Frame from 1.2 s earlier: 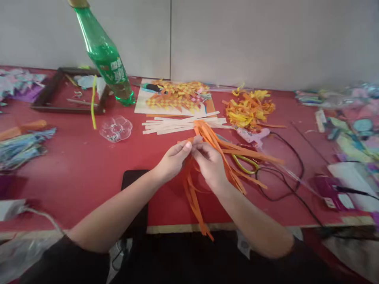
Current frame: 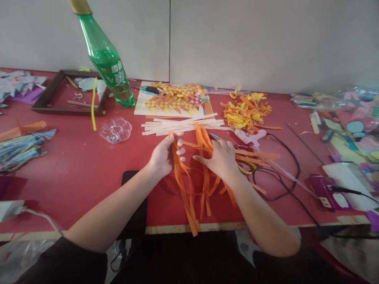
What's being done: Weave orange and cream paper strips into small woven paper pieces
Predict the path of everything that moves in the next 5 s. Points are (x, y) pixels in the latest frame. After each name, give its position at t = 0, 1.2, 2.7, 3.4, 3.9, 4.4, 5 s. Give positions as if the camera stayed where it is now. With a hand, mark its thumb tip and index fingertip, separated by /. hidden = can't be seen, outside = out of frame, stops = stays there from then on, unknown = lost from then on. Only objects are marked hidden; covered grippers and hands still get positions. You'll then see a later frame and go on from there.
bunch of orange paper strips: (201, 166) (281, 138) (186, 169) (184, 182) (187, 181) stops
left hand: (174, 135)/(180, 135) (174, 135)/(177, 136) (170, 134)/(169, 136) (191, 155)/(199, 156) (184, 145)/(191, 141) (185, 146)/(195, 143) (185, 146)/(195, 150)

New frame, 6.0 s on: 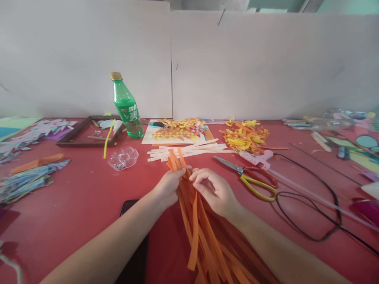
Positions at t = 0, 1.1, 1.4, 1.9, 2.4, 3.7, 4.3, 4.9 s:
bunch of orange paper strips: (198, 217) (196, 219) (195, 217) (195, 213) (194, 196) (191, 205) stops
left hand: (185, 169)/(190, 168) (203, 179)/(203, 181) (198, 174)/(198, 178) (187, 166)/(190, 166) (171, 160)/(172, 154) (189, 169)/(194, 164) (185, 163)/(187, 159) (182, 160)/(188, 161)
right hand: (197, 183)/(197, 185) (200, 174)/(200, 170) (200, 180)/(201, 175) (204, 190)/(203, 184) (208, 190)/(205, 181) (202, 174)/(205, 168) (198, 178)/(199, 173) (211, 165)/(213, 171)

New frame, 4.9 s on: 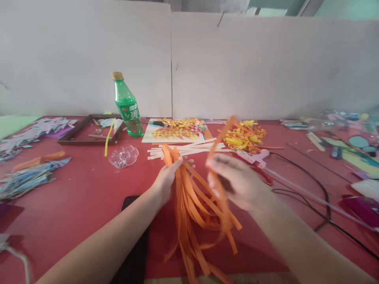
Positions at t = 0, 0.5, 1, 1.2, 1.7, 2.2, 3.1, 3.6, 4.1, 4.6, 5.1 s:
bunch of orange paper strips: (191, 201) (189, 205) (187, 206) (188, 206) (188, 205) (186, 204) (190, 203) (188, 203) (188, 201) (186, 199) (188, 194)
left hand: (181, 158)/(188, 159) (188, 162)/(189, 161) (195, 170)/(198, 169) (198, 171)/(200, 172) (195, 168)/(198, 170) (187, 163)/(191, 162) (193, 166)/(198, 164) (193, 168)/(200, 169) (181, 158)/(192, 162) (182, 162)/(186, 161) (177, 160)/(181, 160)
right hand: (209, 162)/(211, 168) (184, 172)/(196, 175) (189, 147)/(192, 148) (187, 148)/(190, 148) (192, 140)/(195, 138) (198, 147)/(197, 148) (187, 142)/(190, 141) (188, 142)/(192, 141) (192, 139)/(193, 136) (200, 150)/(200, 147) (224, 119)/(232, 122)

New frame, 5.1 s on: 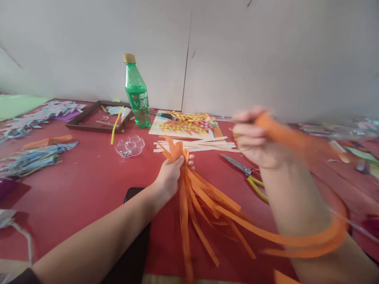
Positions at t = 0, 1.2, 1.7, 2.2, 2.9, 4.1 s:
bunch of orange paper strips: (195, 193) (196, 201) (193, 191) (192, 192) (196, 202) (200, 194)
left hand: (184, 156)/(189, 156) (187, 151)/(188, 151) (180, 152)/(184, 152) (184, 153)/(187, 151) (198, 158)/(201, 155) (189, 152)/(194, 153)
right hand: (251, 113)/(262, 118) (192, 147)/(192, 143) (274, 99)/(258, 117) unknown

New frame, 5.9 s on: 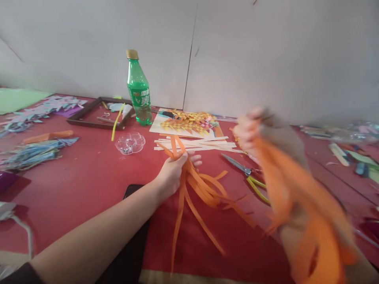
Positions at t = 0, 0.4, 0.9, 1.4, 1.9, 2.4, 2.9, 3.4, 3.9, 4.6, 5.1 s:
bunch of orange paper strips: (200, 188) (206, 197) (204, 202) (197, 203) (199, 205) (198, 205) (197, 205) (195, 203) (195, 203) (247, 203) (210, 204)
left hand: (187, 153)/(193, 153) (196, 155)/(199, 155) (189, 155)/(194, 154) (185, 152)/(190, 151) (182, 151)/(188, 150) (183, 150)/(189, 151) (183, 151)/(188, 150) (182, 151)/(188, 150) (187, 153)/(190, 152) (180, 150)/(186, 151) (202, 167)/(205, 173)
right hand: (222, 131)/(219, 128) (194, 149)/(194, 145) (192, 160)/(193, 155) (186, 156)/(188, 153) (187, 154)/(185, 154) (185, 154)/(184, 154) (186, 155)/(185, 153) (186, 153)/(187, 153) (188, 150)/(187, 140) (246, 123)/(238, 131) (208, 146)/(211, 142)

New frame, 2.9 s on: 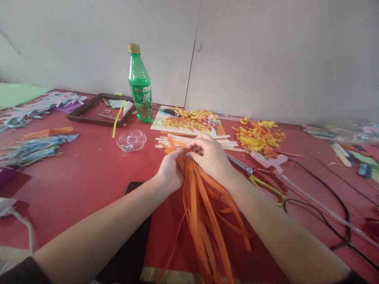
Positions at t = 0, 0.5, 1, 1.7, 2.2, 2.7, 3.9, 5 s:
bunch of orange paper strips: (199, 204) (197, 202) (196, 201) (251, 203) (212, 203) (216, 201) (216, 200) (205, 204)
left hand: (184, 149)/(190, 149) (184, 149)/(190, 148) (189, 152)/(192, 150) (182, 148)/(188, 149) (204, 165)/(207, 172) (207, 178)/(213, 184) (195, 155)/(203, 155) (186, 145)/(203, 151)
right hand: (188, 153)/(187, 151) (188, 151)/(189, 151) (190, 148)/(190, 138) (252, 121)/(243, 129) (211, 144)/(215, 140) (211, 144)/(215, 143) (230, 140)/(237, 136) (188, 154)/(192, 152)

